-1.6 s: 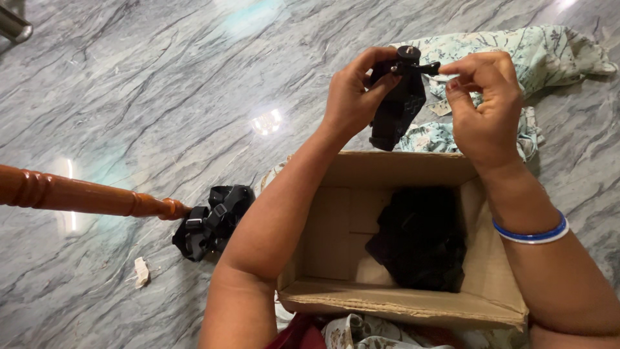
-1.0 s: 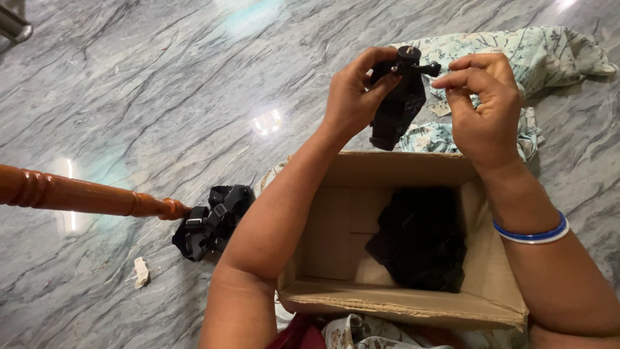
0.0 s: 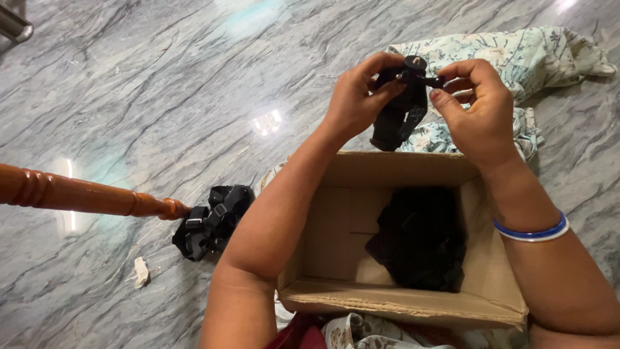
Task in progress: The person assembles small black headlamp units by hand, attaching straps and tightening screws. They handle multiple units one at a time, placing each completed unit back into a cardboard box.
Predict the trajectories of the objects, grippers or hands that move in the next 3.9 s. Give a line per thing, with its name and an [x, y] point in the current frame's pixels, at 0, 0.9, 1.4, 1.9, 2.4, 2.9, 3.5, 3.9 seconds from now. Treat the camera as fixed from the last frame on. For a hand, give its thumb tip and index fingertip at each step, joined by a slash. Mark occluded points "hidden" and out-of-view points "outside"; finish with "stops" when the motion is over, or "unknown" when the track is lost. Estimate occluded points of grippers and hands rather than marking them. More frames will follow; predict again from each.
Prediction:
black head strap mount with thumbscrew: [402, 103] [402, 103] [402, 105] [402, 105] [414, 117] [418, 119] [417, 112] [414, 107]
left hand: [403, 86]/[403, 61] [403, 87]/[404, 63] [404, 88]/[404, 63] [403, 88]/[404, 64] [414, 108]/[419, 85] [422, 106]/[424, 84] [416, 98]/[417, 77] [410, 89]/[409, 69]
right hand: [435, 88]/[443, 74] [440, 80]/[451, 61] [435, 90]/[441, 77] [447, 79]/[457, 58] [428, 82]/[432, 77] [431, 90]/[438, 73] [456, 71]/[453, 68] [443, 91]/[455, 74]

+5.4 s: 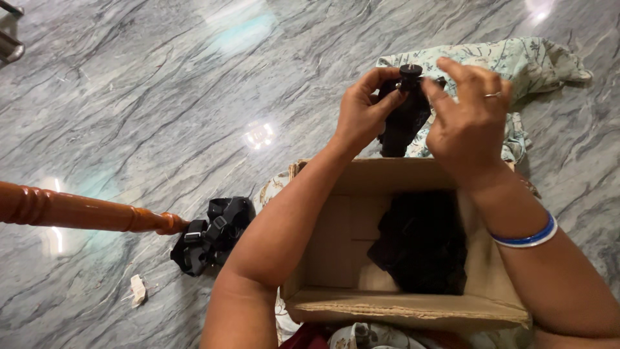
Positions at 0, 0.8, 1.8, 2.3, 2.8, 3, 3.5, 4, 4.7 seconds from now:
right hand: [448, 106]/[429, 87] [448, 98]/[444, 80] [442, 90]/[448, 77] [441, 93]/[453, 64] [441, 101]/[449, 75] [442, 84]/[443, 76] [441, 86]/[440, 85] [436, 98]/[454, 80] [436, 91]/[448, 92]

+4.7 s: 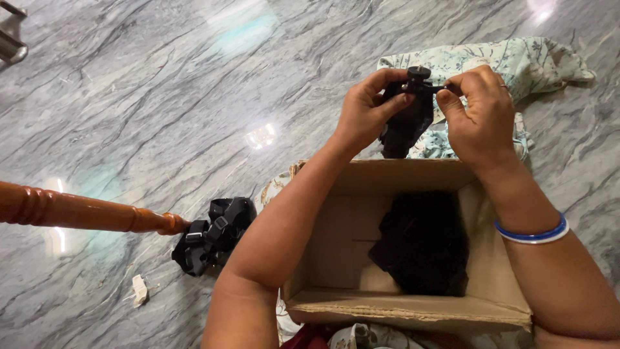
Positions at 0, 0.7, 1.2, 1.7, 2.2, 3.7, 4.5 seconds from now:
black head strap mount with thumbscrew: [410, 113] [456, 177] [331, 241] [331, 226] stops
black head strap mount with phone clamp: [426, 218] [426, 218] [426, 218] [416, 231] [418, 229] [415, 120] [383, 101]
left hand: [410, 97]/[409, 76] [390, 69]/[401, 62] [393, 76]/[405, 75] [429, 122]/[424, 114] [436, 128]/[431, 122] [399, 88]/[405, 84] [361, 65]/[366, 71]
right hand: [438, 92]/[451, 93] [529, 144]/[508, 124] [345, 242]/[337, 228] [397, 210]/[391, 209] [407, 206]/[397, 196] [478, 69]/[473, 66] [406, 129]/[412, 98]

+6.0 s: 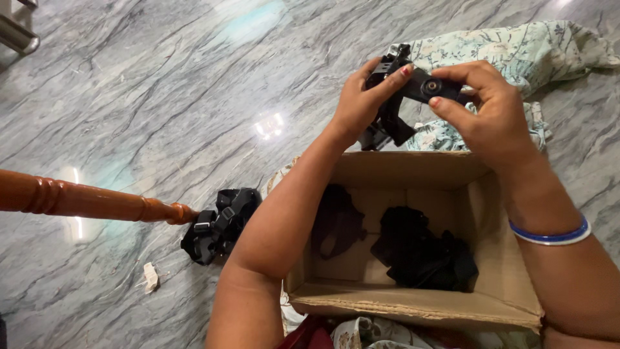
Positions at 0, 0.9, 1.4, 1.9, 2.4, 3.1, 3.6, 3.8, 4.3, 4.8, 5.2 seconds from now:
black head strap mount with phone clamp: [402, 92] [405, 89] [397, 82] [398, 84] [399, 84] [397, 85] [394, 76] [390, 78] [416, 124] [452, 110] [415, 96]
left hand: [404, 73]/[400, 67] [407, 67]/[397, 55] [383, 55]/[381, 48] [388, 58]/[384, 51] [390, 54]/[395, 62] [387, 52]/[394, 63] [387, 59]/[383, 46] [379, 67]/[379, 38] [415, 71]/[444, 106] [433, 96]/[445, 84] [407, 72]/[413, 63]
right hand: [434, 102]/[436, 76] [422, 100]/[448, 70] [452, 83]/[465, 69] [453, 83]/[463, 79] [473, 96]/[454, 100] [446, 86]/[462, 76] [458, 95]/[466, 97] [481, 85]/[469, 98] [462, 84]/[459, 92] [468, 74]/[454, 90] [467, 87]/[432, 96]

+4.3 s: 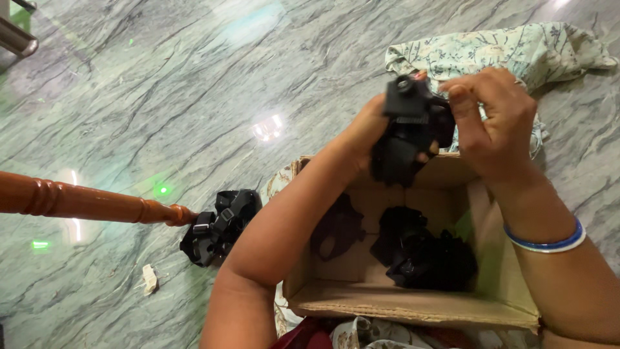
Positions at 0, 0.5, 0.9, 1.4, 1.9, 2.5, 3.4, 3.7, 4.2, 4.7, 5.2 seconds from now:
black head strap mount with phone clamp: [411, 126] [446, 111] [410, 97] [399, 112] [410, 130] [399, 126] stops
left hand: [409, 73]/[439, 108] [427, 98]/[439, 86] [401, 74]/[408, 65] [366, 68]/[381, 53] [420, 98]/[425, 91] [404, 82]/[415, 81] [412, 92]/[420, 83] [413, 95]/[421, 86] [414, 95]/[421, 86] [408, 90]/[416, 84] [410, 90]/[418, 85]
right hand: [455, 86]/[454, 93] [462, 76]/[448, 92] [460, 88]/[426, 98] [462, 91]/[437, 134] [438, 89]/[437, 99] [437, 92]/[439, 79] [439, 105]/[458, 66] [434, 106]/[449, 72] [437, 97]/[445, 71] [437, 95]/[437, 86] [433, 90]/[442, 90]

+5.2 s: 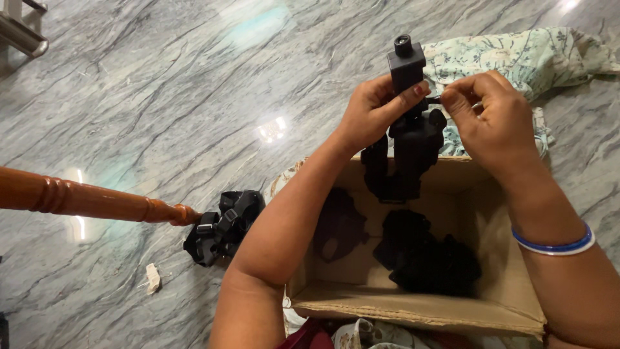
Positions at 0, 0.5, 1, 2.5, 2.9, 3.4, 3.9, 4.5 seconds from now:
right hand: [441, 92]/[451, 91] [441, 102]/[456, 88] [445, 92]/[456, 90] [445, 94]/[459, 69] [441, 102]/[454, 65] [439, 104]/[457, 71] [447, 101]/[459, 76] [446, 109]/[453, 75]

